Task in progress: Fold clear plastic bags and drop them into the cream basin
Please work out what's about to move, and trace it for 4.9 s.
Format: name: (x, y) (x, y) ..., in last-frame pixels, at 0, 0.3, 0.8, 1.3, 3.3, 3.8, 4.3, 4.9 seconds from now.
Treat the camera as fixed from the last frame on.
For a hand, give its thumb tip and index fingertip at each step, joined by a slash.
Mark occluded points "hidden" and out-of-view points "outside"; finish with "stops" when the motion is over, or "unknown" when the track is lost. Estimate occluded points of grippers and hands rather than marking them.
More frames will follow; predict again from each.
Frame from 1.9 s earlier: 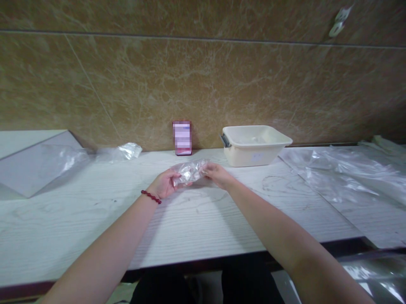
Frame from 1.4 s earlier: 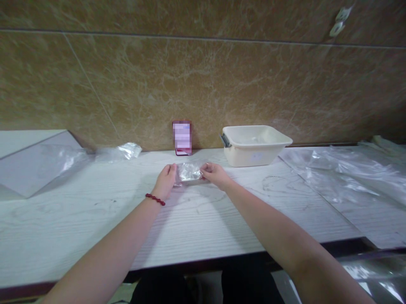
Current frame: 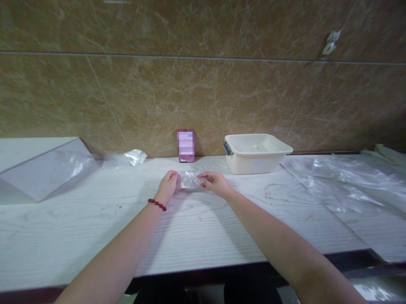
folded clear plastic bag: (189, 180) (187, 180) (190, 178) (194, 190) (241, 147) hidden hidden hidden
left hand: (177, 172)/(179, 176) (175, 171)/(178, 175) (173, 170)/(177, 167) (183, 179)/(191, 178) (189, 185)/(192, 184) (188, 186)/(192, 184) (186, 185)/(191, 183) (167, 174)/(169, 177)
right hand: (202, 180)/(198, 177) (200, 181)/(197, 178) (207, 177)/(202, 179) (202, 176)/(203, 171) (240, 151)/(246, 152) unknown

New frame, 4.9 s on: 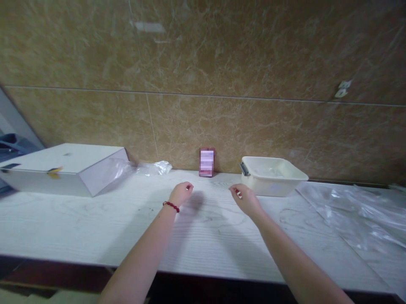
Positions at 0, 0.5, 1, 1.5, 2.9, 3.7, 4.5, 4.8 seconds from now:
clear plastic bag: (145, 169) (146, 169) (144, 168) (168, 171) (237, 210) (211, 165) (216, 207) (209, 206)
left hand: (192, 187)/(193, 189) (156, 173)/(150, 169) (149, 165)/(147, 167) (172, 163)/(166, 171) (227, 198)/(221, 189) (200, 166)/(201, 164) (202, 213)/(205, 204) (209, 230)/(207, 212)
right hand: (233, 190)/(230, 191) (230, 195)/(227, 195) (231, 194)/(228, 194) (214, 196)/(211, 195) (240, 190)/(238, 190) (227, 153)/(227, 152) (208, 238)/(209, 235) (221, 212)/(217, 208)

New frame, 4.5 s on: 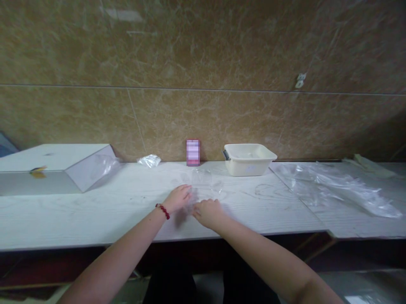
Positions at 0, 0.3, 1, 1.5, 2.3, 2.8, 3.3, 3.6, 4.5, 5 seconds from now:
left hand: (189, 194)/(192, 188) (195, 207)/(194, 194) unknown
right hand: (194, 210)/(196, 210) (204, 190)/(201, 188) (206, 187)/(202, 177) (198, 196)/(198, 185) (213, 197)/(212, 182) (222, 181)/(224, 179) (221, 181)/(222, 182) (222, 179)/(221, 181) (213, 181)/(210, 181) (213, 192)/(210, 186)

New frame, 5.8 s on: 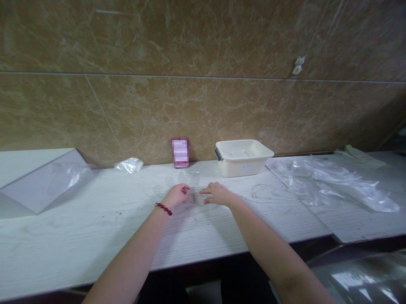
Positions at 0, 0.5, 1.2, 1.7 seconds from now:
left hand: (188, 197)/(190, 190) (194, 201)/(194, 193) (159, 188)/(153, 186) (161, 183)/(160, 183)

